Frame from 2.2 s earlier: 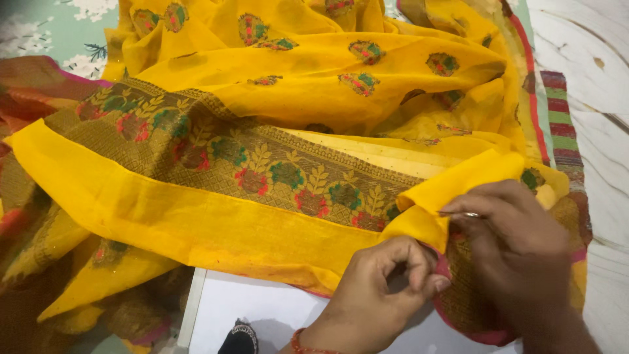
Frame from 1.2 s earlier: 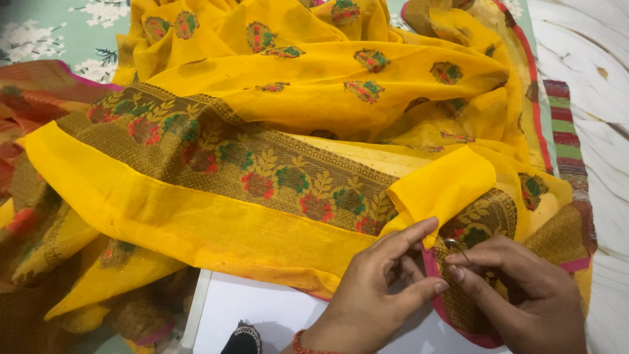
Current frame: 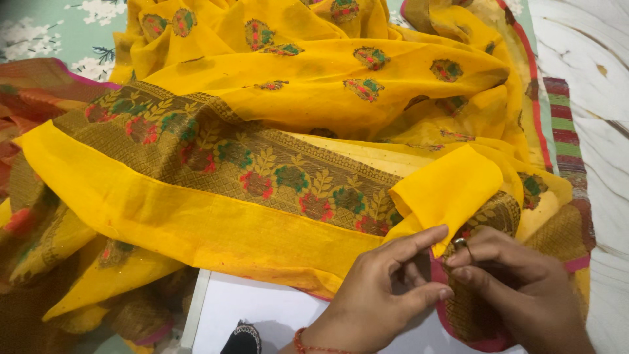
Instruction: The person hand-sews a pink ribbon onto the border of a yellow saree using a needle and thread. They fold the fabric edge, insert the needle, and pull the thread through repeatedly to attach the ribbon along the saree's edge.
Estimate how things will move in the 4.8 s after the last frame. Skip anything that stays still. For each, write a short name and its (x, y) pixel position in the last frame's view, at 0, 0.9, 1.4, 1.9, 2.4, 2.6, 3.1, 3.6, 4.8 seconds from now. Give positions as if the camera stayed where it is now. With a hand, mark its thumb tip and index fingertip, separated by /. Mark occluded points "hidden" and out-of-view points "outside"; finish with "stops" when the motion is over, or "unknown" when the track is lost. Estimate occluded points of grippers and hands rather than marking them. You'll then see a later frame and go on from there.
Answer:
sewing needle with thread: (470, 253) (460, 260) (458, 261) (456, 263) (456, 227) (443, 208) (469, 256) stops
left hand: (447, 299)/(445, 235) (449, 302)/(446, 230) (404, 270)/(411, 211) (438, 295)/(433, 222) (431, 286)/(412, 264) (426, 295)/(427, 292) (432, 294)/(432, 227) (437, 297)/(433, 229) (443, 302)/(444, 238)
right hand: (463, 276)/(460, 266) (450, 285)/(442, 261) (472, 285)/(469, 274) (451, 280)/(446, 268) (465, 237)/(457, 223) (457, 220)/(453, 208) (458, 272)/(457, 256) (453, 273)/(449, 257) (455, 275)/(449, 266)

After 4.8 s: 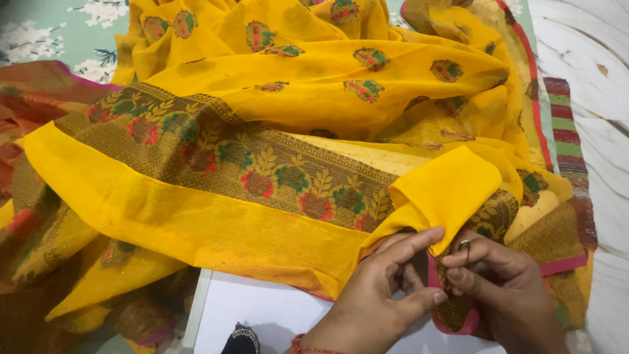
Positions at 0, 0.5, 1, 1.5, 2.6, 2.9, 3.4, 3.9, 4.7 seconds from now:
sewing needle with thread: (468, 255) (450, 255) (443, 256) (451, 256) (462, 259) (461, 257) (462, 254) (445, 277) (450, 248)
left hand: (443, 301)/(444, 238) (440, 306)/(438, 235) (421, 291)/(431, 237) (422, 288)/(437, 236) (426, 290)/(430, 226) (428, 290)/(432, 226) (430, 291)/(434, 228) (426, 297)/(432, 230) (427, 273)/(410, 237)
right hand: (455, 274)/(449, 266) (442, 276)/(434, 256) (435, 274)/(422, 261) (439, 277)/(432, 257) (452, 280)/(444, 267) (453, 280)/(446, 266) (453, 278)/(445, 266) (440, 294)/(429, 277) (450, 264)/(446, 248)

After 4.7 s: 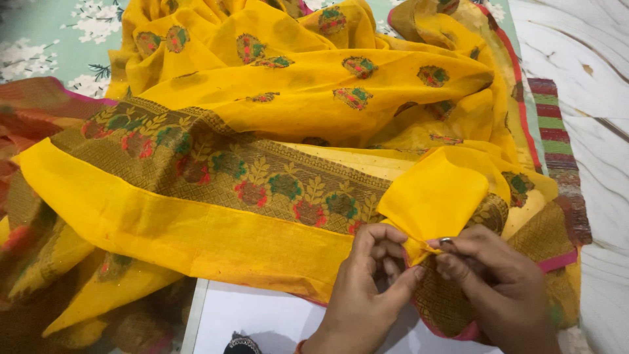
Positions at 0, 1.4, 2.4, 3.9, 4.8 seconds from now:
sewing needle with thread: (443, 249) (449, 264) (452, 267) (420, 236) (454, 263)
left hand: (420, 275)/(402, 240) (423, 283)/(419, 229) (425, 290)/(423, 232) (420, 279)/(401, 244) (425, 283)/(429, 240)
right hand: (443, 265)/(439, 249) (446, 280)/(440, 262) (442, 283)/(436, 269) (426, 242)/(419, 225) (449, 279)/(442, 262)

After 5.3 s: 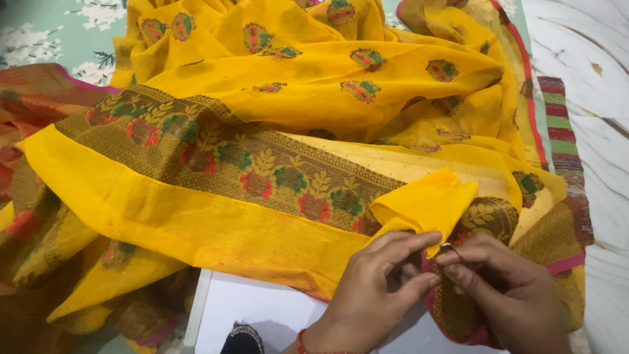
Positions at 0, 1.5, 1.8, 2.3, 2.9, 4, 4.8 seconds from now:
left hand: (435, 284)/(438, 239) (422, 277)/(427, 249) (428, 276)/(430, 236) (431, 277)/(432, 235) (434, 281)/(434, 236) (426, 292)/(428, 239) (384, 239)/(405, 206)
right hand: (450, 274)/(442, 264) (443, 217)/(438, 196) (455, 270)/(447, 254) (450, 272)/(443, 256) (448, 273)/(440, 260) (441, 282)/(418, 254) (417, 330)/(399, 325)

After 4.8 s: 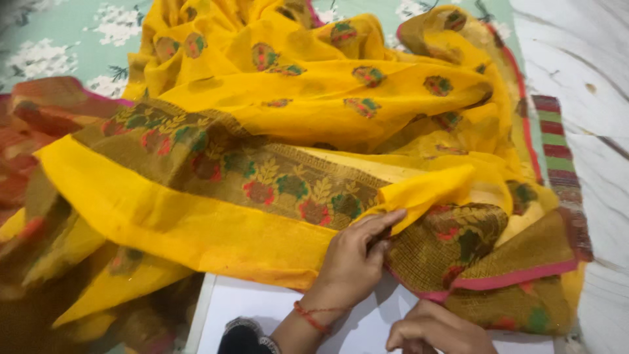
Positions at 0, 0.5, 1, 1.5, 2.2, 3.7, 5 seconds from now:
yellow saree with floral brocade border and pink edging: (323, 177) (326, 177) (326, 175) (324, 176) (327, 177) (341, 172) (336, 174)
left hand: (386, 242)/(406, 210) (410, 271)/(416, 217) (417, 275)/(413, 218) (421, 278)/(429, 246) (411, 279)/(429, 256) (439, 272)/(440, 262) (443, 263)/(439, 258)
right hand: (419, 333)/(401, 328) (476, 254)/(502, 215) (453, 284)/(459, 250) (450, 272)/(449, 270) (453, 272)/(455, 281) (440, 288)/(450, 270) (460, 284)/(456, 274)

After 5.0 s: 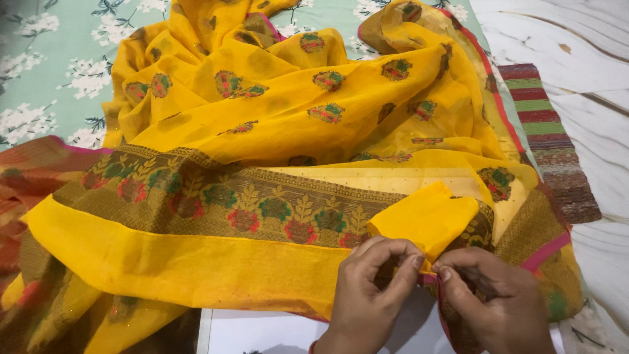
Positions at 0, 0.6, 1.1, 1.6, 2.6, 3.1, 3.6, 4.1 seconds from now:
left hand: (417, 263)/(414, 258) (417, 266)/(415, 261) (411, 261)/(408, 255) (411, 261)/(408, 257) (411, 263)/(406, 260) (414, 274)/(407, 267) (438, 293)/(433, 269) (406, 280)/(410, 270)
right hand: (448, 278)/(442, 269) (450, 274)/(440, 265) (443, 307)/(447, 291) (442, 310)/(449, 281) (456, 297)/(455, 289) (468, 285)/(460, 283) (470, 270)/(465, 269) (449, 286)/(450, 288)

